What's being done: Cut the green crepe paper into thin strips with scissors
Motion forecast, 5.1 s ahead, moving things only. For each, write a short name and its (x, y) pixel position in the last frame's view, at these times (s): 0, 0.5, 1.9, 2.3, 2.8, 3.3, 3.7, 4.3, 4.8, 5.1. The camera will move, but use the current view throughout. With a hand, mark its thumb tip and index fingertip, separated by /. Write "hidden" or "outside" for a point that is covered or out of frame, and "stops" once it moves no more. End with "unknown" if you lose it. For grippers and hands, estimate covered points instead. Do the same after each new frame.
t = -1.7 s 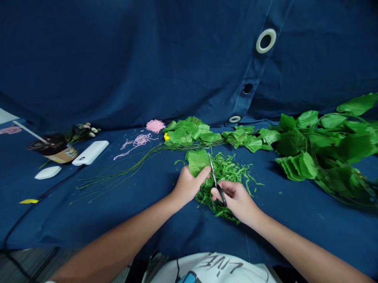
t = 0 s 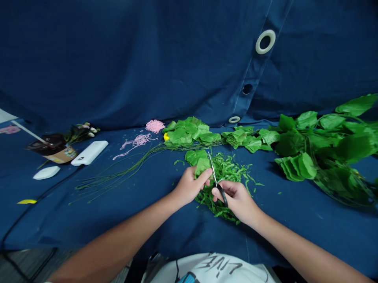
left hand: (213, 170)/(209, 183) (211, 168)/(208, 183) (211, 170)/(208, 178) (210, 168)/(208, 172) (211, 169)/(207, 174) (212, 171)/(209, 176) (211, 169)/(207, 176) (212, 171)/(207, 177) (210, 169)/(205, 175) (210, 172)/(204, 178)

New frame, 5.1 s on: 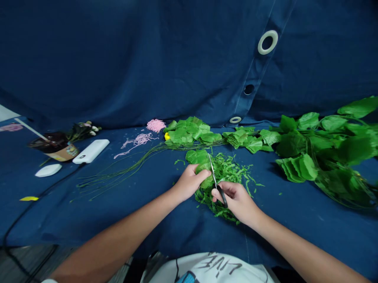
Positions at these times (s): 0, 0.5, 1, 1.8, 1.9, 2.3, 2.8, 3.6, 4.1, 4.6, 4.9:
green crepe paper leaf: (204, 174) (204, 174) (205, 175) (205, 176) (205, 177) (206, 179) (206, 181) (207, 183) stops
left hand: (211, 172)/(205, 178) (212, 171)/(209, 176) (211, 169)/(207, 176) (212, 170)/(209, 178) (210, 168)/(210, 176) (212, 170)/(214, 176) (213, 171)/(211, 179) (212, 168)/(208, 178) (212, 167)/(207, 178) (212, 170)/(207, 180) (212, 170)/(206, 181)

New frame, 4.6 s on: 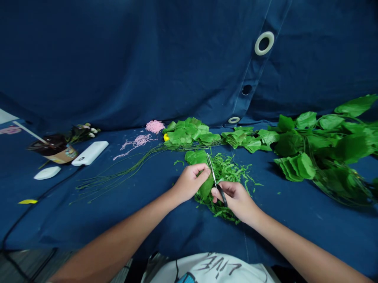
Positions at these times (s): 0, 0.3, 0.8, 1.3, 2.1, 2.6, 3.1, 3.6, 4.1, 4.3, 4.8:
black-handled scissors: (216, 184) (215, 183) (216, 182) (215, 185) (215, 186) (215, 185) (216, 182) (216, 181) (223, 176) (218, 179) (215, 185)
left hand: (211, 170)/(206, 181) (211, 171)/(205, 181) (210, 169)/(209, 178) (208, 171)/(208, 178) (208, 173)/(208, 179) (208, 170)/(208, 176) (208, 170)/(206, 177) (205, 169)/(199, 176) (216, 177)/(214, 182) (212, 170)/(210, 174) (208, 168)/(206, 172)
right hand: (211, 194)/(216, 202) (211, 193)/(219, 202) (214, 190)/(212, 199) (212, 193)/(213, 202) (211, 194)/(215, 202) (213, 192)/(214, 202) (212, 192)/(220, 201) (214, 189)/(213, 198) (215, 188)/(224, 191) (215, 187)/(216, 194) (213, 191)/(211, 201)

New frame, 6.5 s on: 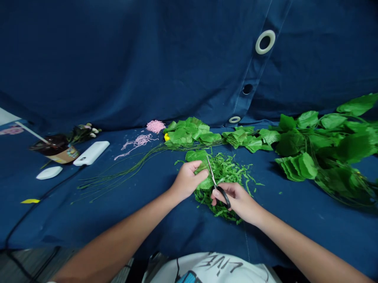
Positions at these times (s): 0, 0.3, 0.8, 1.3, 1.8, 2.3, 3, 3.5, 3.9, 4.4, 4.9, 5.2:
right hand: (213, 193)/(212, 203) (213, 193)/(213, 203) (212, 194)/(216, 203) (214, 190)/(212, 201) (213, 196)/(216, 205) (216, 186)/(215, 198) (216, 187)/(216, 197) (213, 193)/(217, 202) stops

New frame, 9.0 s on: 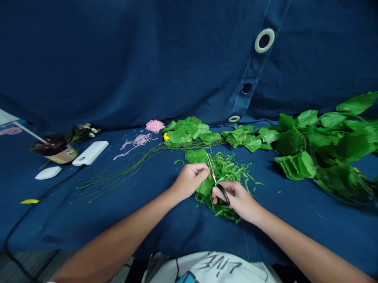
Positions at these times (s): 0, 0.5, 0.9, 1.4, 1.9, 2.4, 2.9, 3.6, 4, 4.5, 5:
right hand: (213, 192)/(214, 200) (213, 190)/(218, 200) (213, 191)/(213, 200) (212, 193)/(215, 201) (211, 193)/(218, 201) (213, 190)/(213, 200) (213, 190)/(219, 200) (214, 190)/(215, 201) (213, 192)/(215, 203) (218, 182)/(216, 197) (217, 191)/(218, 203)

